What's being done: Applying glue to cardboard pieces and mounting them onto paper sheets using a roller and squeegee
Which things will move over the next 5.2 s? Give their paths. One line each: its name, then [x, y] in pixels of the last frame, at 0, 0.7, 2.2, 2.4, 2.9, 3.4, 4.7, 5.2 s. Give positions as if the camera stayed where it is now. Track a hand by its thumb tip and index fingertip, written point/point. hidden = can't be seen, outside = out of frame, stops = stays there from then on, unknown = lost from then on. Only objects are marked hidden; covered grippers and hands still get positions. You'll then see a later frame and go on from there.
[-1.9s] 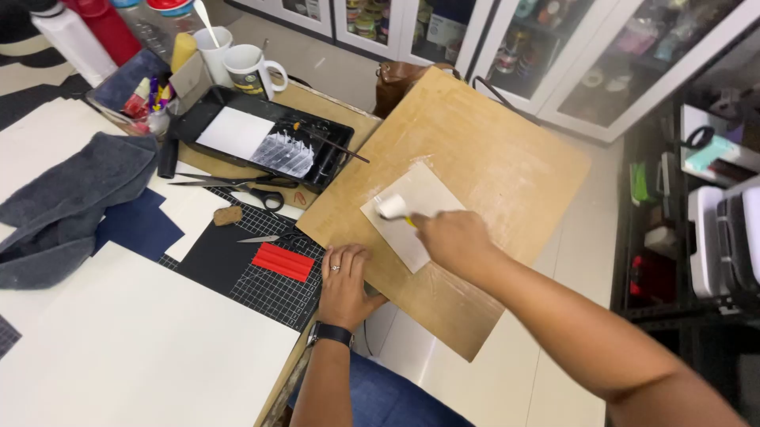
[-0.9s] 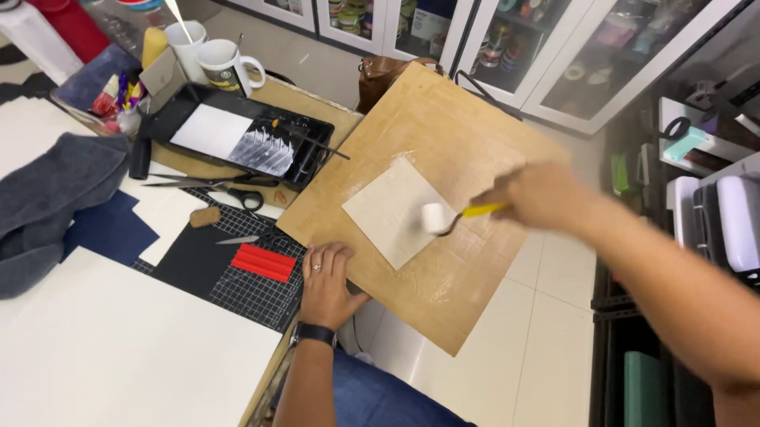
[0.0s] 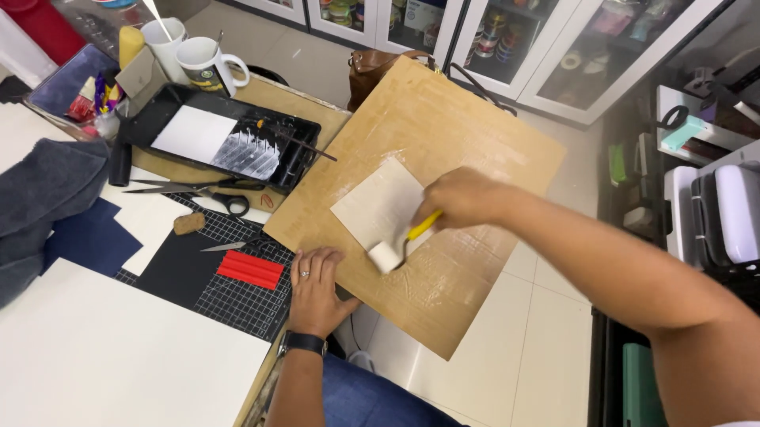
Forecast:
small paint roller with yellow handle: [410, 236] [444, 181] [354, 183] [416, 142] [441, 214] [272, 146] [264, 170] [264, 170]
left hand: [358, 298]/[341, 258] [359, 299]/[341, 258] [363, 297]/[341, 258] [362, 295]/[341, 258] [361, 297]/[340, 257] [360, 299]/[342, 260] [376, 264]/[355, 258] [344, 266]/[361, 245]
right hand: [436, 231]/[414, 229] [472, 170]/[453, 164] [373, 174]/[355, 167] [437, 134]/[419, 125] [460, 241]/[456, 219] [290, 161]/[285, 142] [436, 190]/[437, 187] unknown

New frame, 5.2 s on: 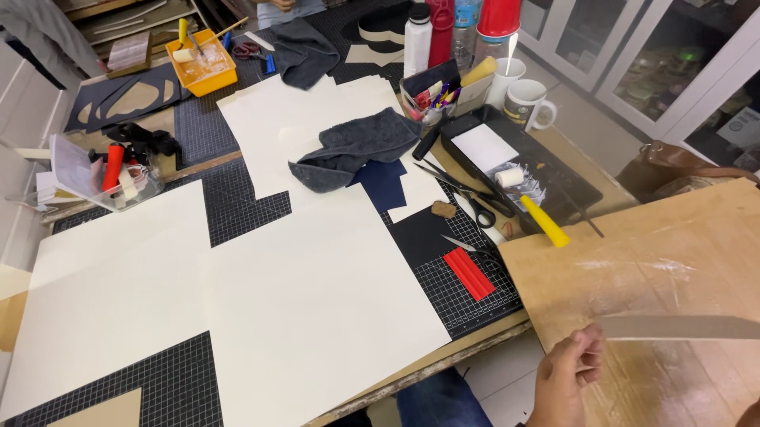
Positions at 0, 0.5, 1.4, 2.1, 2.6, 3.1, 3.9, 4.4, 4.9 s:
square cardboard piece: [679, 329] [674, 333] [658, 322] [325, 314] [304, 295] [301, 293] stops
left hand: [578, 336]/[602, 329] [629, 382]/[579, 317] [583, 379]/[544, 313] [281, 351]/[279, 332] [263, 319]/[263, 312] [259, 318]/[260, 311] stops

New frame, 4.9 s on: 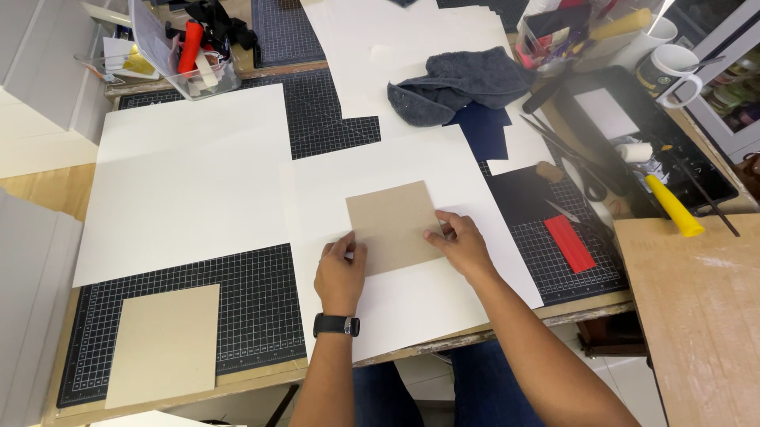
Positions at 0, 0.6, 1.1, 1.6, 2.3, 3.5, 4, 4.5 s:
left hand: [360, 246]/[353, 237] [362, 248]/[354, 237] [362, 248]/[355, 236] [359, 281]/[345, 261] [368, 291]/[352, 265] [361, 288]/[350, 272] [360, 286]/[350, 270] [390, 238]/[377, 203]
right hand: [427, 235]/[439, 218] [428, 234]/[439, 219] [428, 234]/[438, 218] [449, 252]/[458, 224] [454, 247]/[460, 221] [452, 243]/[455, 218] [454, 257]/[456, 230] [432, 256]/[406, 197]

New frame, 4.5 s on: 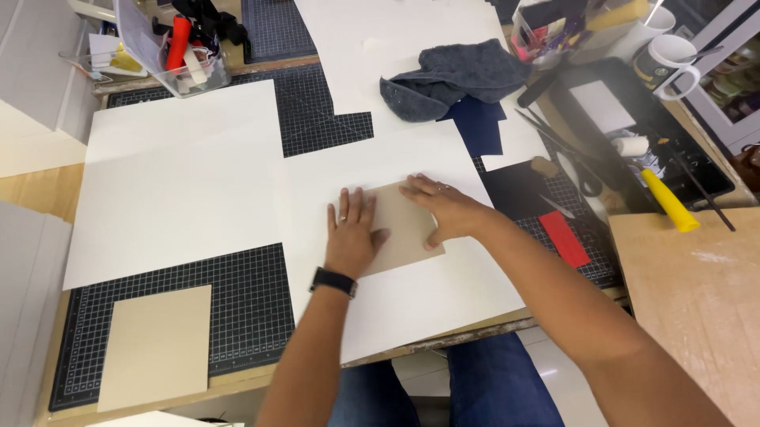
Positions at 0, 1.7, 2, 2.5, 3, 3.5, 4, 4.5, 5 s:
square cardboard piece: [393, 228] [391, 316] [380, 251] hidden hidden hidden hidden hidden hidden
large white paper sheet: [398, 235] [400, 327] [385, 305] [392, 250] [378, 263] stops
red plastic squeegee: [564, 240] [564, 240] [564, 240] [564, 240] [556, 232] [463, 257] [403, 197] [374, 207] [353, 241]
left hand: [387, 233]/[373, 197] outside [406, 361]/[389, 309] [404, 260]/[386, 219] [445, 262]/[418, 227] [381, 278]/[356, 244] [359, 278]/[336, 248] [345, 281]/[325, 251] [339, 279]/[321, 250]
right hand: [428, 250]/[402, 190] [401, 343]/[403, 307] [411, 335]/[406, 302] [487, 266]/[488, 252] [551, 240]/[574, 225] [471, 265]/[461, 255] [413, 212]/[401, 201] [387, 219]/[372, 211] [368, 239]/[353, 233]

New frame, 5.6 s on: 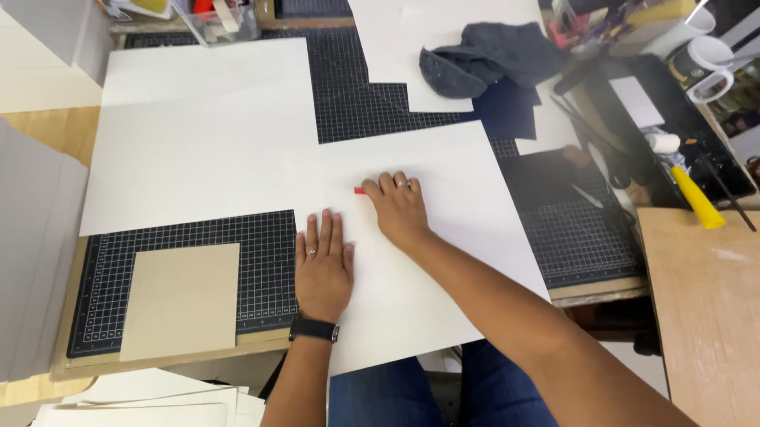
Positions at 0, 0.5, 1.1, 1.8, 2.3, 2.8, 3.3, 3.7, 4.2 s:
red plastic squeegee: [366, 191] [376, 281] [510, 245] [463, 176] [468, 209] [446, 158] [468, 268] [434, 181] [406, 176]
left hand: [350, 242]/[337, 214] [349, 238]/[332, 211] [362, 238]/[344, 211] [410, 231]/[389, 198] [394, 220]/[371, 192] [395, 220]/[371, 192] [392, 222]/[370, 194] [378, 224]/[359, 196] [352, 225]/[333, 198]
right hand: [384, 199]/[370, 191] [392, 287]/[379, 280] [517, 255]/[505, 245] [461, 189]/[467, 182] [463, 221]/[474, 224] [455, 169]/[449, 160] [471, 270]/[465, 265] [439, 189]/[432, 183] [412, 183]/[406, 173]

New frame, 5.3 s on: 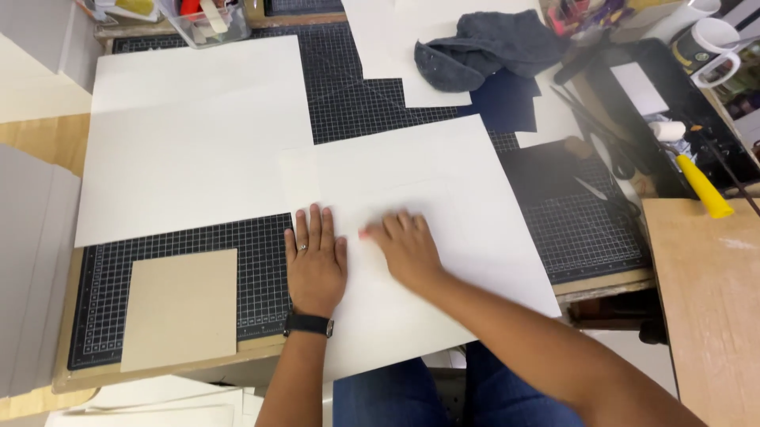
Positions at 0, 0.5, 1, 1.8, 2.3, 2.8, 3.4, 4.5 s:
large white paper sheet: [414, 236] [414, 236] [414, 236] [414, 236] [416, 235] [423, 227] [432, 223] [432, 223]
red plastic squeegee: [369, 234] [368, 224] [390, 215] [440, 216] [464, 264] [530, 245] [423, 257] [388, 200]
left hand: [343, 236]/[327, 208] [342, 236]/[327, 208] [358, 244]/[342, 214] [361, 246]/[345, 216] [393, 291]/[371, 244] [448, 332]/[465, 289] [401, 273]/[374, 240] [462, 330]/[449, 291]
right hand: [383, 238]/[371, 231] [384, 231]/[372, 227] [407, 223]/[395, 218] [452, 222]/[442, 216] [484, 258]/[463, 252] [526, 245]/[526, 241] [428, 265]/[433, 261] [415, 197]/[392, 199]

